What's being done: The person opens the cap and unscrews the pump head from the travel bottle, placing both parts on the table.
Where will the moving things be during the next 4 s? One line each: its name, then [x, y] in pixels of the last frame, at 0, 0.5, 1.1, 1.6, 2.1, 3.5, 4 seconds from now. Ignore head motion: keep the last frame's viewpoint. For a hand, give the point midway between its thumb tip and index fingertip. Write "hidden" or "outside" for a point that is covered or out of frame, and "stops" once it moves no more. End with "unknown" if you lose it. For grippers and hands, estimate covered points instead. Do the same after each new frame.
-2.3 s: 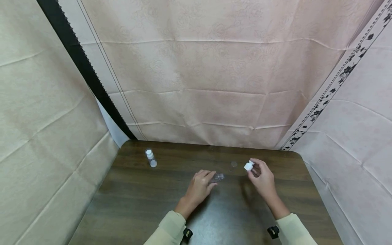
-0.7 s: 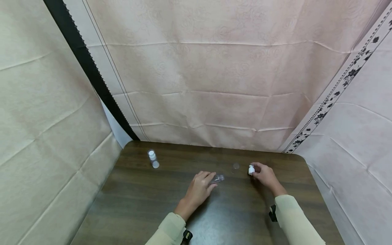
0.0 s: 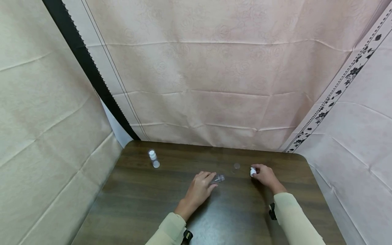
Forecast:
clear travel bottle: [217, 180] [217, 180] [216, 178] [216, 177] [214, 173] [213, 161] [215, 161]
left hand: [216, 180] [216, 180] [215, 179] [214, 177] [213, 172] [214, 162] [216, 162]
right hand: [251, 171] [250, 171] [249, 171] [250, 171] [250, 169] [235, 187] [226, 200]

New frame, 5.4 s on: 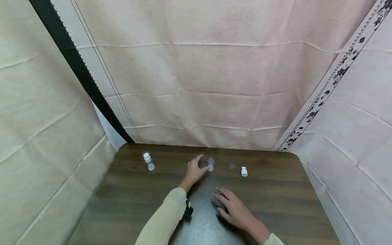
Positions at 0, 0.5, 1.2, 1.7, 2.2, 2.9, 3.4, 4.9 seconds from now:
left hand: [205, 160] [196, 161] [180, 168] [166, 171] [150, 173] [145, 163] [148, 163] [154, 163]
right hand: [214, 202] [208, 191] [201, 184] [195, 181] unknown

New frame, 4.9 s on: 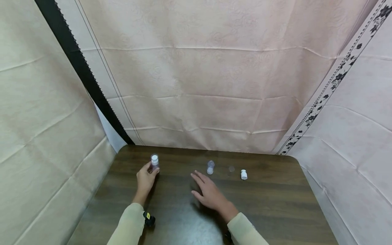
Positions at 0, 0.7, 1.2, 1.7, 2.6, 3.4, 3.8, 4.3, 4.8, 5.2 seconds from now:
clear travel bottle: [155, 167] [167, 170] [176, 173] [186, 175] [204, 178] [214, 181] [216, 182] [216, 184] stops
white pump head: [154, 160] [169, 163] [180, 165] [194, 167] [213, 176] [223, 181] [225, 182] stops
clear plastic cap: [154, 158] [170, 161] [182, 163] [196, 165] [216, 175] [226, 181] [228, 182] stops
left hand: [155, 165] [168, 168] [178, 170] [190, 172] [204, 177] [212, 180] [214, 181] [216, 183] stops
right hand: [190, 182] [201, 179] [208, 179] [214, 175] [216, 174] [219, 181] [221, 182] stops

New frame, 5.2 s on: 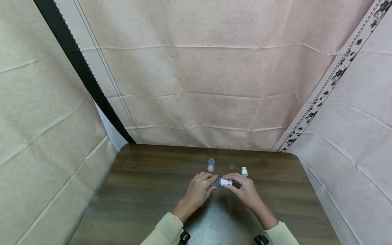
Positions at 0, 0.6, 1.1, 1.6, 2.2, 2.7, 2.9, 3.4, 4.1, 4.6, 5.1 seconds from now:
clear travel bottle: [216, 183] [216, 184] [215, 184] [212, 184] [208, 183] [206, 183] stops
white pump head: [225, 182] [225, 183] [225, 184] [222, 183] [218, 181] [216, 179] stops
clear plastic cap: [229, 182] [229, 184] [229, 184] [231, 183] [235, 178] [236, 177] [236, 177] [234, 179] [231, 181] stops
left hand: [216, 182] [216, 184] [216, 184] [212, 183] [209, 183] stops
right hand: [222, 182] [222, 184] [223, 184] [226, 183] [232, 179] [233, 178] [233, 178] [230, 179] [229, 183] stops

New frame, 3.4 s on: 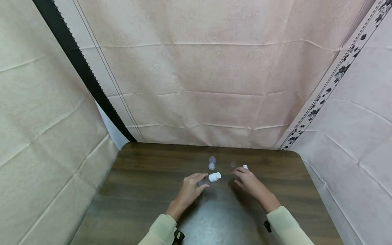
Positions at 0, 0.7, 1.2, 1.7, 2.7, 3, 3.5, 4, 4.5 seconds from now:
clear travel bottle: [205, 181] [204, 181] [204, 181] [205, 182] [213, 183] [217, 184] stops
white pump head: [214, 177] [214, 177] [215, 178] [215, 178] [224, 181] [226, 184] stops
left hand: [207, 180] [207, 181] [207, 181] [208, 181] [215, 183] [217, 184] stops
right hand: [232, 178] [230, 181] [229, 182] [228, 180] [229, 177] [225, 177] [224, 181] stops

